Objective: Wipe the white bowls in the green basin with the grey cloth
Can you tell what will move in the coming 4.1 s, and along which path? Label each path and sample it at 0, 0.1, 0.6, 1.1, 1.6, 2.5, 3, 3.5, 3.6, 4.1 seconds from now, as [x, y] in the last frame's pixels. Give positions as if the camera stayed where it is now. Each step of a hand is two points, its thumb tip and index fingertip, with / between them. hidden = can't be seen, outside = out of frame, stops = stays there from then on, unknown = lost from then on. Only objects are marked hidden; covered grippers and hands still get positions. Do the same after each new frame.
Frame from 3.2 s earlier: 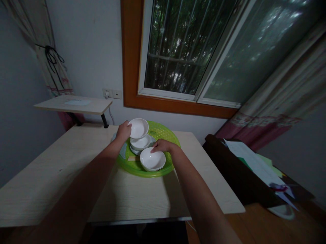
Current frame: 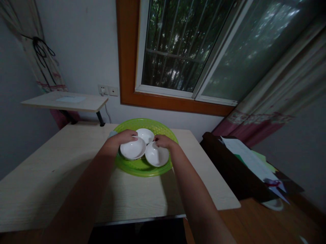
grey cloth: [113, 136] [113, 136] [113, 136] [113, 136] [115, 142] [115, 141] [117, 137] stops
left hand: [138, 140]/[137, 140] [137, 142]/[136, 142] [137, 142]/[137, 141] [126, 119]/[127, 118] [114, 134]/[113, 133] [110, 135]/[110, 136] [111, 128]/[110, 124] [113, 133]/[111, 134] [112, 133]/[110, 134] [117, 133]/[113, 129]
right hand: [159, 146]/[154, 144] [159, 145]/[154, 142] [155, 142]/[152, 142] [155, 134]/[154, 137] [154, 134]/[153, 137] [153, 134]/[153, 137] [152, 134]/[153, 138] [153, 135]/[153, 138] [153, 135]/[153, 138] [155, 131]/[154, 135]

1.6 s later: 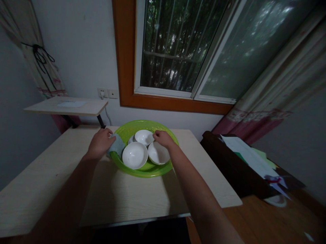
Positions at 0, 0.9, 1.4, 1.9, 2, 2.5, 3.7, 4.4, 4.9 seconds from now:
white bowl: [159, 153] [159, 153] [159, 153] [159, 153] [159, 153] [158, 153] [158, 153] [128, 156] [95, 159]
white bowl: [135, 155] [135, 155] [135, 155] [135, 155] [135, 155] [135, 155] [135, 155] [99, 160] [60, 165]
grey cloth: [117, 144] [116, 143] [118, 140] [118, 140] [118, 140] [119, 139] [143, 140] [117, 143] [91, 144]
green plastic basin: [145, 149] [145, 149] [145, 149] [145, 149] [145, 149] [145, 149] [144, 148] [111, 152] [74, 156]
left hand: [115, 137]/[114, 135] [111, 138]/[111, 138] [112, 131]/[111, 127] [114, 136]/[112, 137] [113, 135]/[112, 137] [118, 135]/[114, 131] [126, 130]/[126, 128] [82, 148]/[81, 146] [48, 149]/[48, 150]
right hand: [154, 136]/[154, 138] [153, 135]/[153, 138] [153, 135]/[153, 139] [153, 136]/[153, 139] [153, 136]/[153, 139] [155, 132]/[155, 136] [173, 141]/[174, 140] [163, 148]/[160, 152] [166, 157]/[163, 158]

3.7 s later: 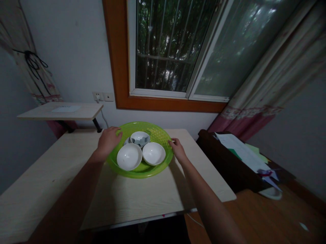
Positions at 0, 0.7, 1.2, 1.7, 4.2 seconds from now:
white bowl: [154, 154] [124, 158] [90, 163] [76, 170] [76, 170]
white bowl: [129, 157] [95, 163] [55, 170] [44, 170] [44, 170]
grey cloth: [140, 142] [113, 146] [87, 148] [81, 150] [81, 150]
green plastic basin: [140, 150] [107, 155] [69, 161] [62, 162] [62, 162]
left hand: [122, 132]/[122, 130] [78, 152]/[77, 150] [44, 156]/[44, 156] unknown
right hand: [169, 141]/[170, 140] [159, 149]/[157, 152] [163, 157]/[160, 158] [161, 157]/[159, 159] unknown

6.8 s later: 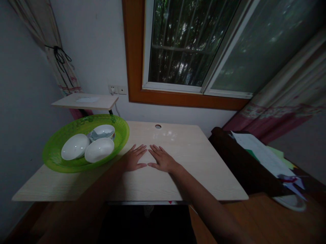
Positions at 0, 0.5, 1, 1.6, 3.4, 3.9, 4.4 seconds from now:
white bowl: [99, 150] [99, 150] [99, 150] [99, 150] [140, 149] stops
white bowl: [75, 147] [75, 147] [75, 147] [75, 147] [127, 135] stops
grey cloth: [100, 136] [100, 136] [100, 136] [100, 136] [147, 135] stops
green plastic basin: [87, 143] [87, 143] [87, 143] [87, 143] [142, 139] stops
left hand: [146, 166]/[148, 151] [147, 166]/[148, 151] [147, 166]/[148, 151] [128, 144]/[125, 137] [117, 133]/[118, 127] [117, 137]/[121, 130] [117, 137]/[122, 131]

